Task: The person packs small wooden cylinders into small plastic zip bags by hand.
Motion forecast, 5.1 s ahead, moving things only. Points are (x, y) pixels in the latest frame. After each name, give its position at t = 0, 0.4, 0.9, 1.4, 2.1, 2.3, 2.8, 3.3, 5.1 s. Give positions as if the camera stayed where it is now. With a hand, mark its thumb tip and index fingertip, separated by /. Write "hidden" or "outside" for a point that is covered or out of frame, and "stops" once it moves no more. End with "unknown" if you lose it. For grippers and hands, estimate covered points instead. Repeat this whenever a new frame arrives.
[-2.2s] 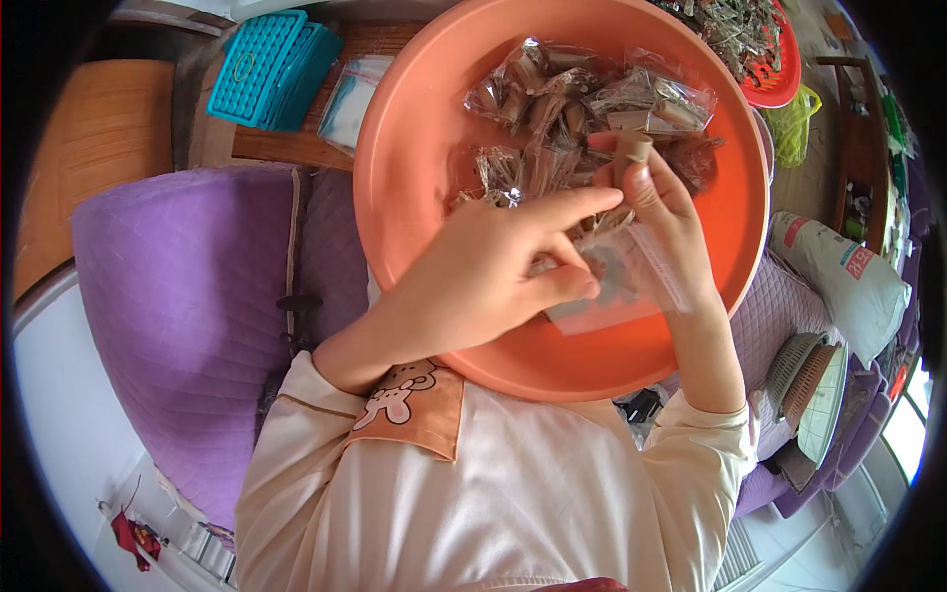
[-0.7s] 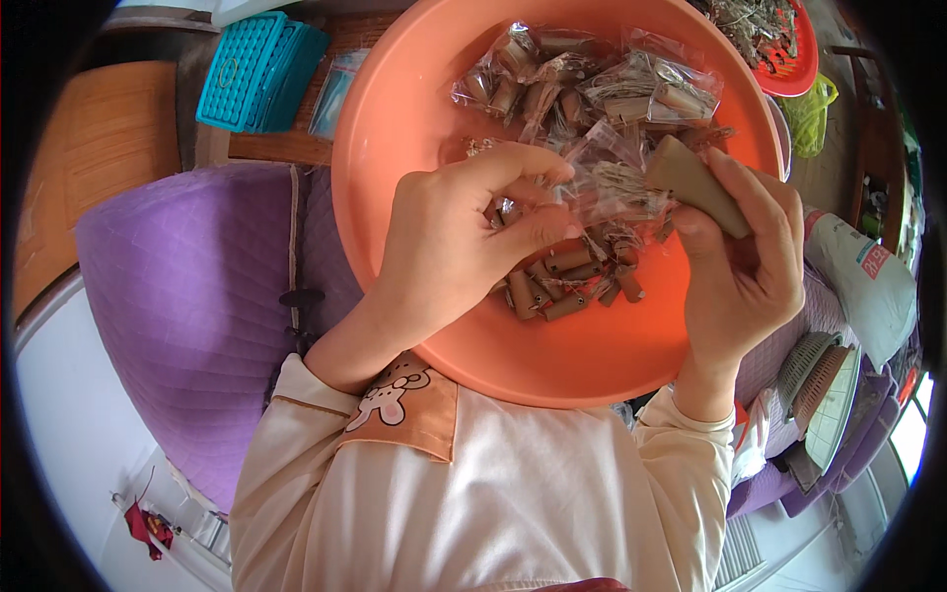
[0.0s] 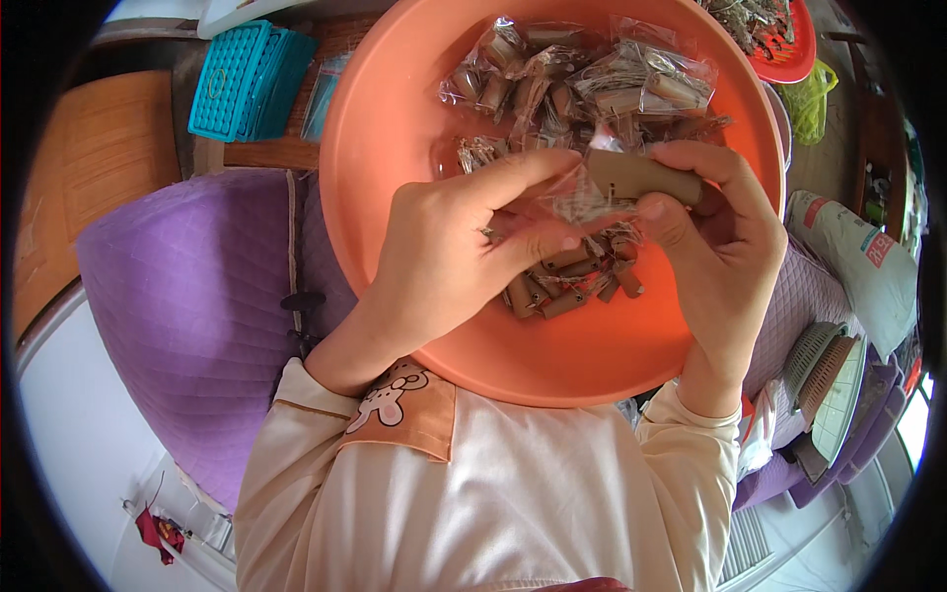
small clear zip bag: (580, 200) (553, 210) (546, 211) (542, 254) (566, 184) (568, 212) (563, 244) (597, 223) hidden
small wooden cylinder: (644, 178) (603, 198) (561, 201) (525, 269) (549, 195) (542, 227) (563, 235) (585, 243) hidden
left hand: (546, 222)/(551, 160) (567, 238)/(560, 151) (573, 238)/(564, 149) (571, 224)/(568, 146) (504, 166)/(488, 111) (528, 260)/(517, 242) (532, 212)/(553, 202) (390, 152)/(395, 143) (130, 84)/(128, 60)
right hand: (644, 197)/(654, 153) (629, 196)/(632, 165) (592, 221)/(605, 173) (556, 250)/(563, 196) (597, 191)/(560, 156) (581, 227)/(548, 176) (568, 258)/(557, 225) (633, 219)/(595, 184) (752, 130)/(717, 71)

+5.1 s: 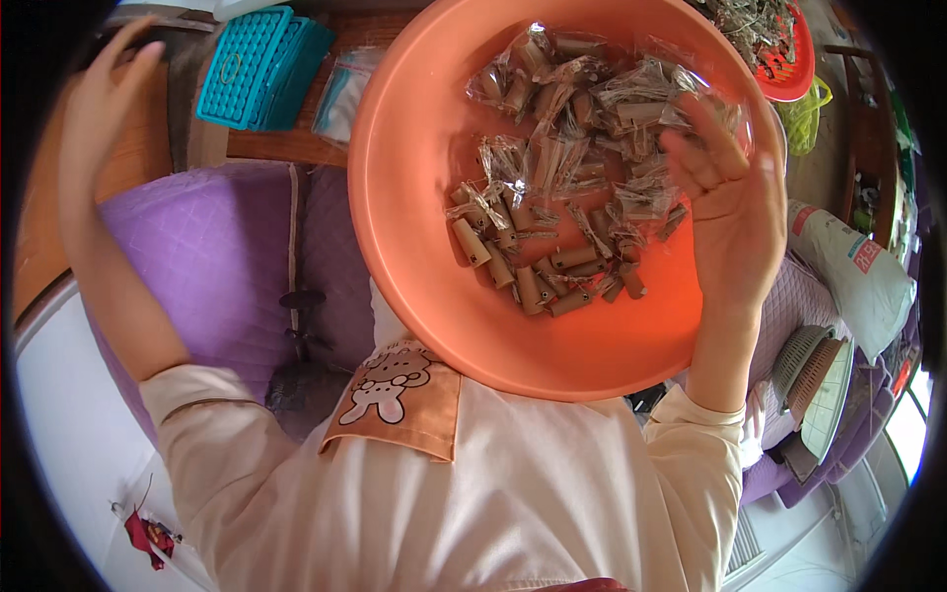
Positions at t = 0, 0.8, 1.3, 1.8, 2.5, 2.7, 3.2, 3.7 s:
bunch of filled zip bags: (599, 86) (599, 86) (621, 93) (620, 97) (614, 98) (623, 95) (619, 128) (621, 90)
left hand: (153, 47)/(153, 22) (554, 168)/(552, 163) (573, 139)/(569, 133) (600, 195)/(621, 204) (603, 207)/(619, 221) (625, 184)/(642, 193) (678, 125)/(686, 131) (568, 123)/(499, 61)
right hand: (760, 151)/(732, 97) (804, 197)/(810, 176) (674, 269)/(670, 253) (619, 298)/(599, 260) (600, 319)/(594, 301) (603, 323)/(587, 303) (623, 247)/(637, 219) (674, 157)/(716, 133)

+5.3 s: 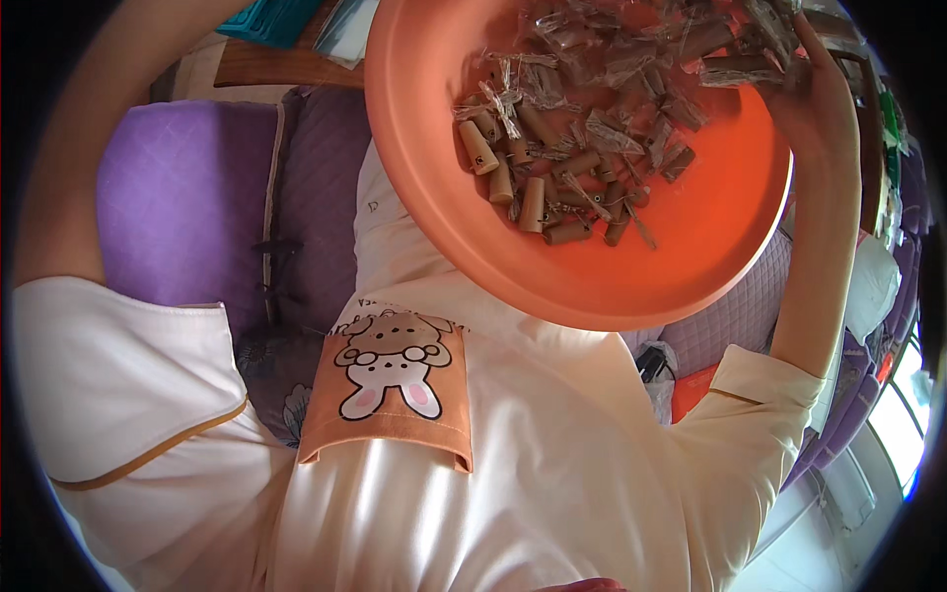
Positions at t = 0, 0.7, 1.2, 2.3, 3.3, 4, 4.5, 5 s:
small wooden cylinder: hidden hidden hidden (707, 89) (686, 135) (771, 104) stops
small wrapped metal hardware packet: hidden hidden hidden hidden (679, 163) (760, 119) stops
left hand: outside outside (511, 62)/(531, 67) (615, 100)/(610, 77) (650, 146)/(652, 108) (621, 34)/(642, 22) (626, 112)/(638, 114) (587, 156)/(598, 152)
right hand: (799, 1)/outside (731, 66)/(728, 31) (554, 144)/(535, 128) (717, 99)/(708, 75) (697, 139)/(670, 97) (783, 125)/(772, 87) stops

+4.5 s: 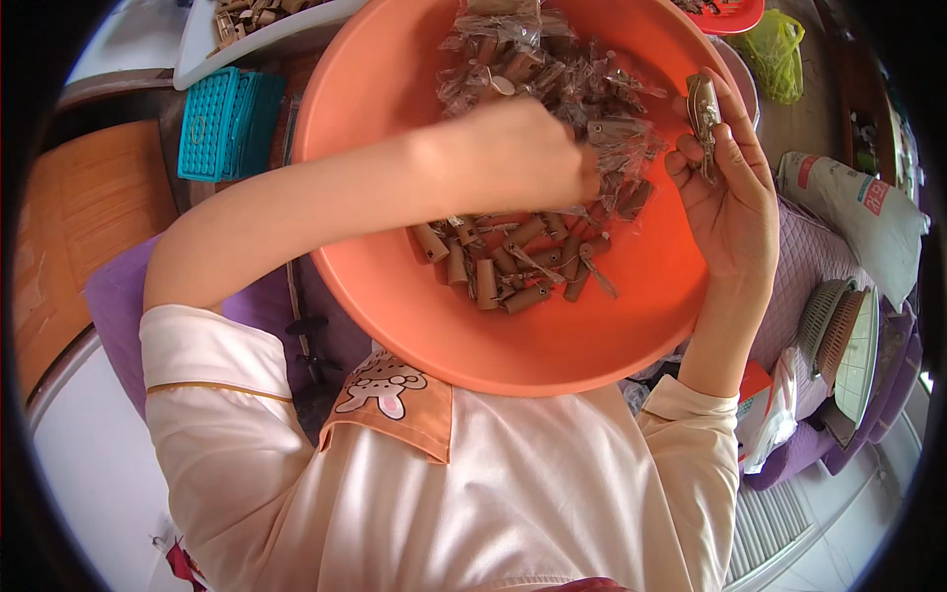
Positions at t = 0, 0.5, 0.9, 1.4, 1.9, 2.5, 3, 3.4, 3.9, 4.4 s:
small wooden cylinder: (701, 104) (702, 107) (704, 109) (736, 112) (738, 111) (733, 108) (702, 113) (704, 127) (706, 123) (701, 119)
small wrapped metal hardware packet: (707, 126) (705, 134) (711, 136) (724, 116) (725, 120) (717, 111) (712, 129) (702, 151) (702, 145) (690, 146)
left hand: (550, 170)/(565, 168) (541, 207)/(555, 199) (550, 201)/(577, 197) (610, 153)/(621, 149) (526, 188)/(541, 183) (505, 172)/(521, 161) (259, 36)/(263, 29) (294, 126)/(295, 112) (307, 135)/(297, 139) (274, 99)/(254, 74)
right hand: (727, 128)/(706, 81) (727, 131)/(709, 86) (732, 132)/(707, 86) (750, 138)/(741, 93) (750, 142)/(740, 93) (743, 141)/(736, 87) (726, 146)/(708, 104) (722, 158)/(701, 107) (726, 155)/(704, 103) (714, 147)/(708, 95)

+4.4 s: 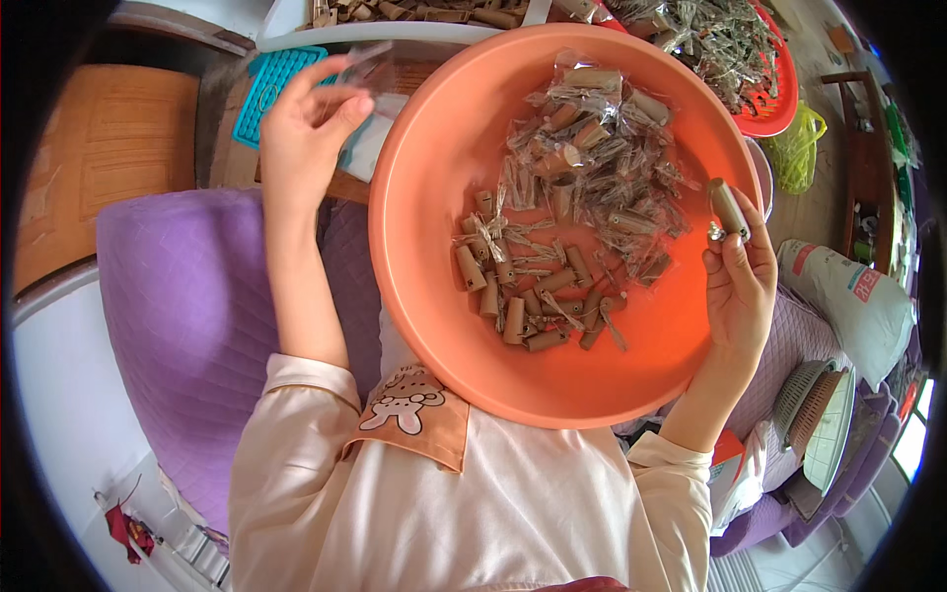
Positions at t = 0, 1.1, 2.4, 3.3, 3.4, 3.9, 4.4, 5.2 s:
small wooden cylinder: (728, 210) (730, 210) (731, 208) (741, 207) (727, 219) (695, 299) (645, 255) (594, 272)
small clear zip bag: (364, 71) (662, 45) (565, 107) (556, 109) (578, 162) (598, 237) (587, 251) (592, 271)
small wrapped metal hardware packet: (715, 231) (706, 228) (706, 224) (703, 213) (691, 229) (645, 275) (609, 275) hidden
left hand: (374, 96)/(358, 65) (635, 32)/(679, 46) (511, 101)/(542, 124) (491, 121)/(498, 91) (523, 179)/(537, 135) (557, 260)/(558, 193) (563, 279)/(572, 209) (598, 311)/(618, 209)
right hand: (735, 235)/(736, 190) (735, 233)/(729, 195) (731, 228)/(732, 192) (728, 235)/(754, 192) (716, 253)/(750, 212) (681, 313)/(728, 307) (649, 290)/(674, 242) (623, 299)/(645, 250)

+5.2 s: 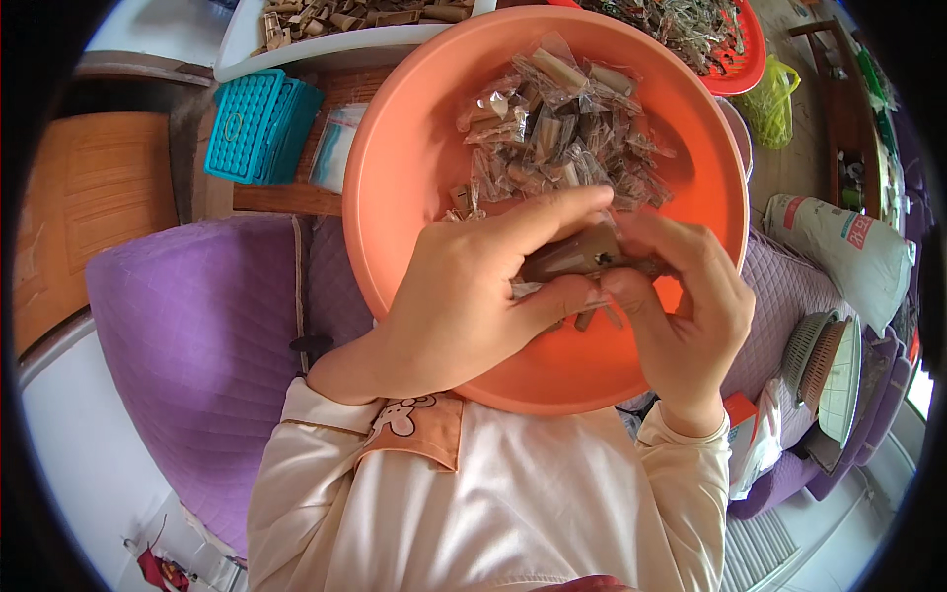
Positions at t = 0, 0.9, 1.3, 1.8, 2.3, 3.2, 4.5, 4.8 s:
orange plastic basin: (546, 210) (546, 210) (546, 210) (546, 210) (546, 210) (547, 213) (541, 237) (549, 226)
small wooden cylinder: (571, 255) (569, 256) (571, 272) (572, 290) (579, 337) hidden hidden hidden
small clear zip bag: (570, 255) (610, 243) (600, 257) (588, 273) (601, 329) hidden hidden hidden
left hand: (581, 294)/(588, 188) (590, 304)/(584, 252) (547, 250)/(570, 235) (471, 215)/(484, 220) (545, 281)/(547, 276) (368, 208)/(374, 211) (341, 202)/(334, 231) (128, 115)/(92, 114)
right hand: (605, 278)/(620, 227) (592, 283)/(569, 228) (568, 281)/(557, 231) (623, 259)/(589, 222) (654, 306)/(592, 295) (724, 287)/(747, 259) (730, 288)/(742, 246) (726, 288)/(737, 245)

